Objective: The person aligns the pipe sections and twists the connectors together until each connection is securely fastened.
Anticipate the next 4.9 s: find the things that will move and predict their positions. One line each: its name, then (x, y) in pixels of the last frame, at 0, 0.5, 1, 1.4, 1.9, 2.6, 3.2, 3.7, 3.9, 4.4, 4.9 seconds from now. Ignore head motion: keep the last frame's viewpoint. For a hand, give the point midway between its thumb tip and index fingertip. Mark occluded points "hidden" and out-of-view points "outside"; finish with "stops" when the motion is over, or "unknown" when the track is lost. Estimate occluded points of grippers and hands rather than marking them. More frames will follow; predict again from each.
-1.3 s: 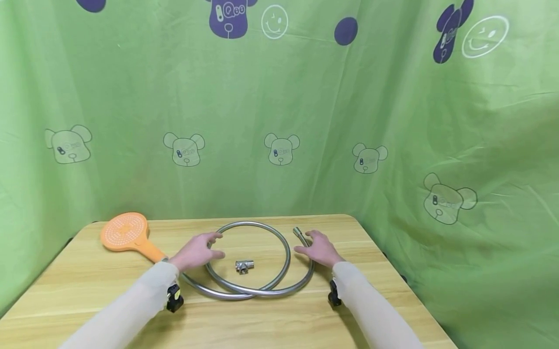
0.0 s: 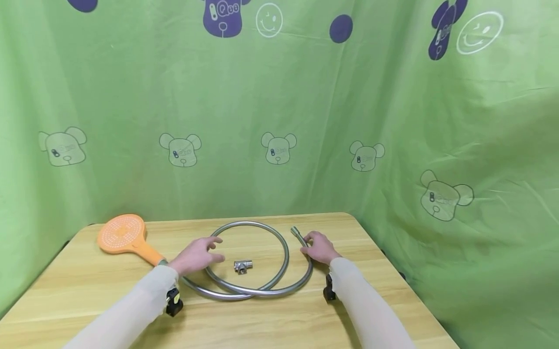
left hand: (239, 247) (239, 249) (239, 250) (241, 250) (241, 252) (243, 254) (249, 258) (253, 262) (255, 263) (256, 264) (258, 267)
right hand: (316, 243) (318, 245) (318, 243) (316, 241) (313, 233) (314, 228) (315, 229) (316, 228) (314, 227) (311, 225) (310, 225)

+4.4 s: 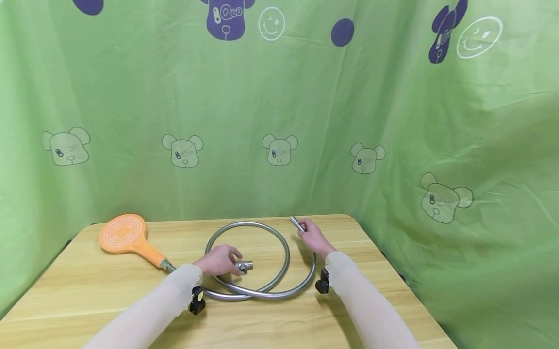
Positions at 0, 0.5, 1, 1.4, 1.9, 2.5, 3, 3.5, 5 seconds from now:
small chrome valve connector: (244, 267) (244, 265) (244, 266) (244, 266) (242, 258) (240, 249) (240, 246) (240, 245) (244, 242)
left hand: (256, 265) (258, 267) (258, 268) (258, 267) (258, 259) (256, 252) (256, 248) (256, 246) (262, 244)
right hand: (311, 227) (310, 226) (308, 225) (307, 226) (303, 226) (295, 228) (288, 230) (281, 236) (276, 239)

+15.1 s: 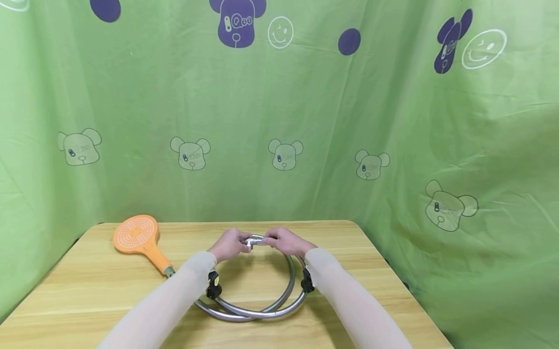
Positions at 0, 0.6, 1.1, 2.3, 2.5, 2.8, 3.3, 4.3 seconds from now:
small chrome valve connector: (249, 242) (249, 241) (250, 240) (258, 229) (262, 228) (267, 227) (274, 228) (286, 234)
left hand: (267, 242) (266, 241) (268, 242) (262, 229) (262, 229) (261, 229) (257, 231) (253, 236)
right hand: (277, 241) (276, 243) (277, 242) (284, 236) (288, 235) (291, 236) (297, 236) (309, 244)

